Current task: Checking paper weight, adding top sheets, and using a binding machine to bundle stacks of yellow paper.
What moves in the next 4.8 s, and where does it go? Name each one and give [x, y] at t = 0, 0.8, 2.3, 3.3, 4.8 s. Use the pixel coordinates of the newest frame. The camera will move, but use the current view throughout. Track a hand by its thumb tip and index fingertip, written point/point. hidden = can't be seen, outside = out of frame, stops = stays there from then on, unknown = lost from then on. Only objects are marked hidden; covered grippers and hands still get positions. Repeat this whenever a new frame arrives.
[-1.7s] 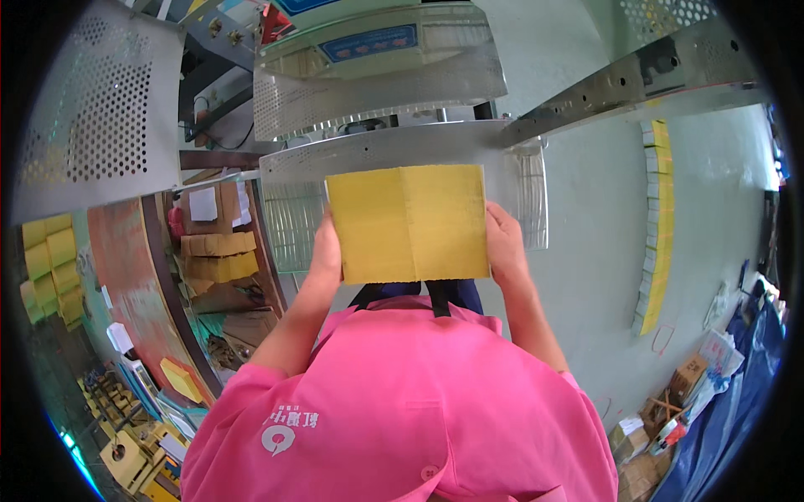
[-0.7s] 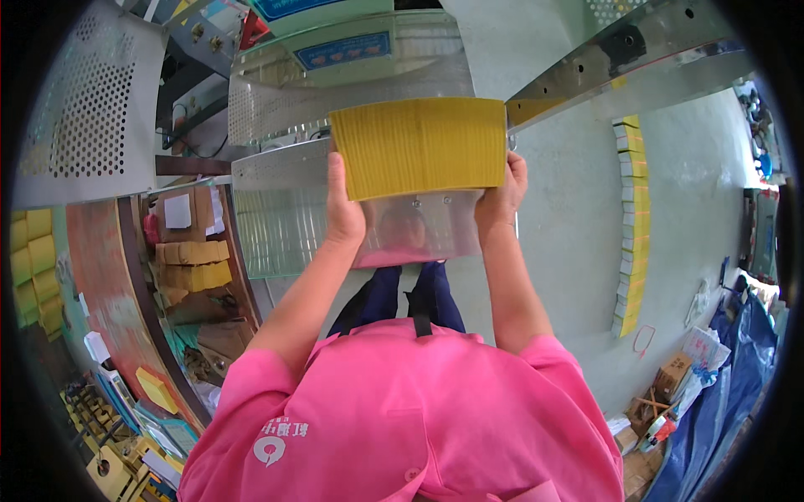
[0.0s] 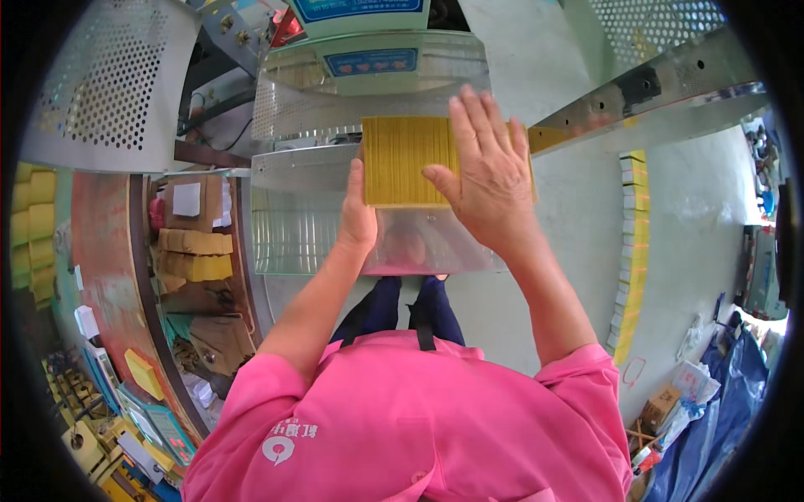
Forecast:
yellow paper stack: [433, 161] [452, 161] [424, 190] [424, 123] [425, 127]
left hand: [350, 161]/[381, 148] [364, 163]/[370, 147] [341, 179]/[367, 170] [367, 117]/[371, 109] [369, 126]/[381, 121]
right hand: [429, 170]/[462, 101] [521, 215]/[535, 186] [494, 184]/[489, 161] [498, 128]/[480, 106] [478, 142]/[473, 129]

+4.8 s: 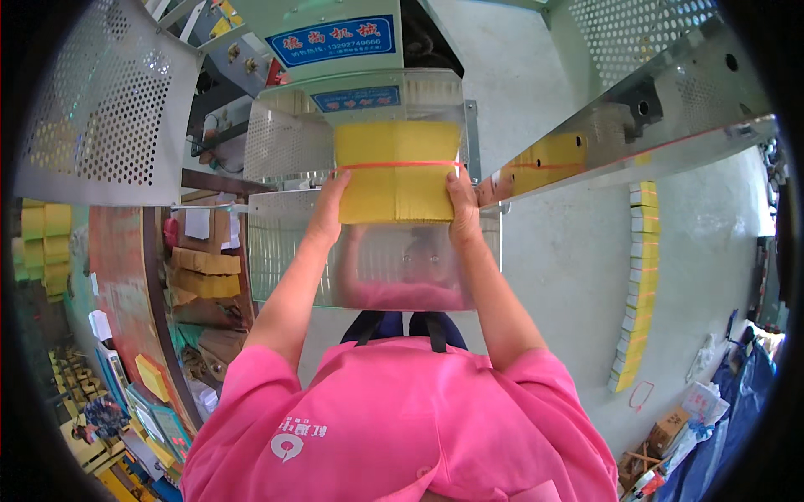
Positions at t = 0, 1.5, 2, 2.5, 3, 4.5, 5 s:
yellow paper stack: [398, 172] [407, 277] [580, 363] [641, 290] [679, 205] [637, 146] [636, 141]
left hand: [343, 174]/[358, 167] [351, 246]/[367, 245] [579, 319]/[576, 321] [629, 247]/[625, 252] [663, 167]/[660, 177] [630, 147]/[624, 149] [623, 147]/[611, 145]
right hand: [449, 185]/[449, 169] [465, 277]/[464, 264] [588, 375]/[591, 363] [647, 307]/[643, 300] [682, 223]/[673, 218] [643, 148]/[638, 152] [645, 177]/[645, 177]

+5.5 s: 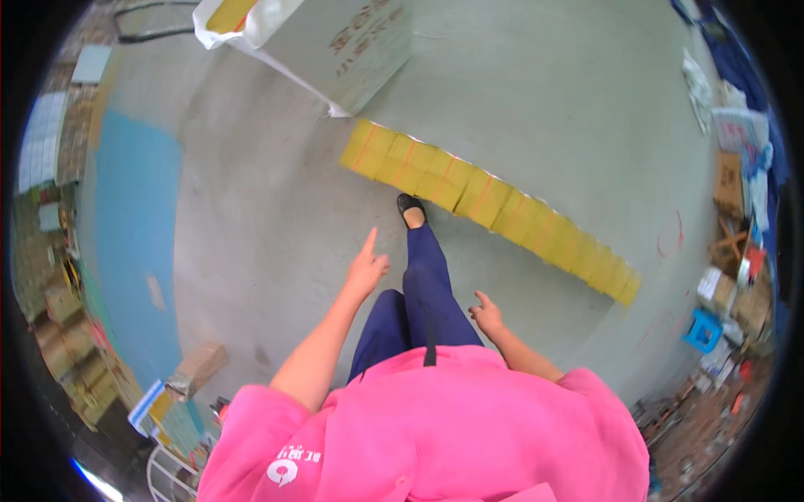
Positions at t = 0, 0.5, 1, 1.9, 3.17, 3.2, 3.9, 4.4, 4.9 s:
left hand: [385, 258]/[372, 231] [516, 360]/[506, 316] [585, 426]/[588, 395] [458, 500]/[445, 490] outside outside outside stops
right hand: [470, 309]/[476, 292] [482, 377]/[485, 367] [533, 393]/[532, 385] [508, 420]/[511, 415] outside outside outside outside outside

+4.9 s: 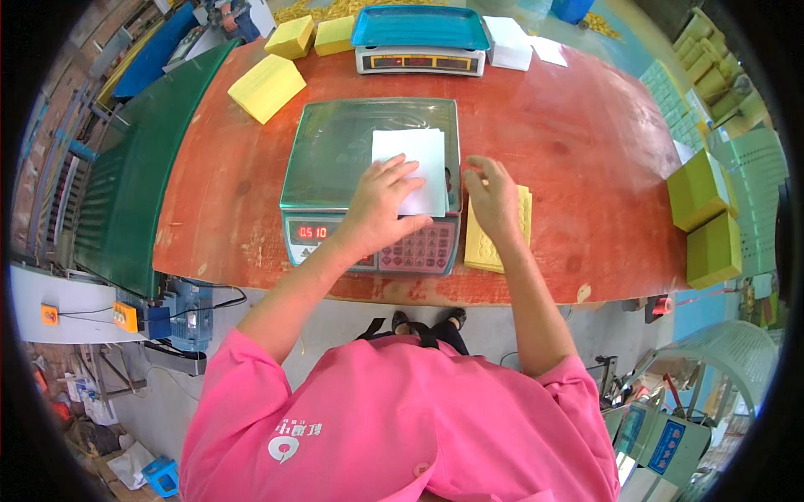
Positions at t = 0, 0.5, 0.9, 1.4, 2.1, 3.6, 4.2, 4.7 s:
pile of white sheets: [411, 171] [429, 173] [429, 173] [430, 173] [430, 172] [435, 186] stops
white cover sheet: hidden hidden hidden hidden hidden [442, 143] [442, 141] [450, 164]
left hand: [424, 215]/[420, 182] [435, 225]/[440, 189] [435, 225]/[439, 188] [433, 224]/[438, 188] [436, 216]/[432, 177] [450, 170]/[429, 162] [450, 168]/[428, 164] [442, 170]/[428, 166]
right hand: [469, 172]/[471, 160] [463, 163]/[467, 143] [461, 154]/[459, 139] [456, 150]/[458, 137] [463, 152]/[461, 138] [462, 165]/[453, 147] [465, 170]/[451, 146] [476, 167]/[470, 144]

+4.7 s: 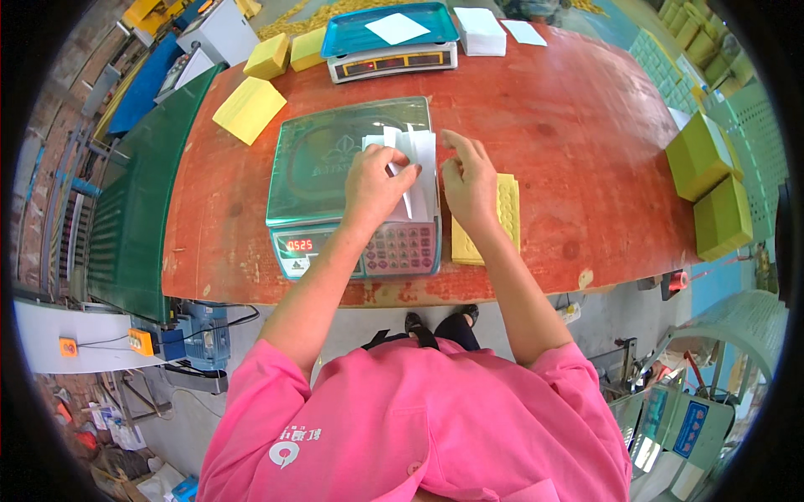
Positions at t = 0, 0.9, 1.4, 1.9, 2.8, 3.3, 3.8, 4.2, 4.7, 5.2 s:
yellow paper stack: [722, 218] [722, 218] [722, 218] [722, 218] [722, 218] [722, 218] [722, 225] [715, 236] [649, 226] [622, 213]
pile of white sheets: [410, 188] [399, 165] stops
white cover sheet: [397, 157] [377, 172] [475, 246] [725, 207] [730, 201] [732, 202] [732, 217] [722, 225] [631, 181] [595, 160]
white cover sheet: [425, 163] [407, 163] [543, 219] [638, 256] [647, 240] [669, 258] [704, 255] [684, 269] [660, 302] [644, 273]
left hand: [416, 171]/[403, 168] [375, 165]/[379, 157] [430, 222]/[443, 208] [721, 184]/[722, 179] [728, 186]/[725, 177] [728, 180]/[723, 158] [738, 208]/[735, 192] [730, 217]/[733, 207] [649, 181]/[646, 160] [604, 146]/[604, 161]
right hand: [451, 163]/[442, 140] [420, 163]/[425, 169] [570, 220]/[571, 224] [657, 252]/[657, 255] [656, 244]/[657, 248] [676, 272]/[677, 266] [701, 267]/[703, 268] [679, 288]/[684, 284] [668, 295]/[665, 280] [652, 264]/[651, 249]

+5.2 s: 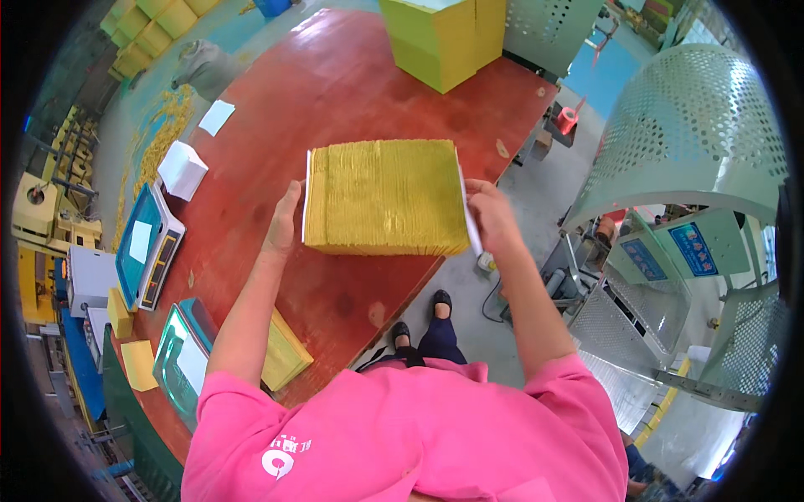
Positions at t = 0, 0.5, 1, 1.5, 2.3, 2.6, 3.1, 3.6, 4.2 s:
yellow paper stack: [386, 197] [380, 205] [389, 200] [390, 201] [389, 201] [382, 203] [458, 274] [592, 381] [612, 372]
white cover sheet: [306, 196] [305, 181] [310, 175] [311, 172] [310, 173] [302, 175] [389, 215] hidden hidden
white cover sheet: [470, 216] [455, 187] [469, 200] [471, 198] [467, 214] [466, 213] hidden hidden hidden
left hand: [294, 183]/[321, 179] [301, 192]/[322, 187] [307, 188]/[326, 186] [308, 190]/[327, 190] [307, 189]/[329, 187] [292, 182]/[321, 182] [391, 236]/[415, 231] [586, 354]/[588, 353] [611, 351]/[601, 347]
right hand: [468, 201]/[459, 183] [462, 202]/[454, 185] [477, 187]/[460, 180] [478, 183]/[464, 183] [464, 173]/[464, 183] [461, 180]/[451, 188] [530, 294]/[526, 276] [629, 410]/[628, 397] [645, 393]/[641, 382]

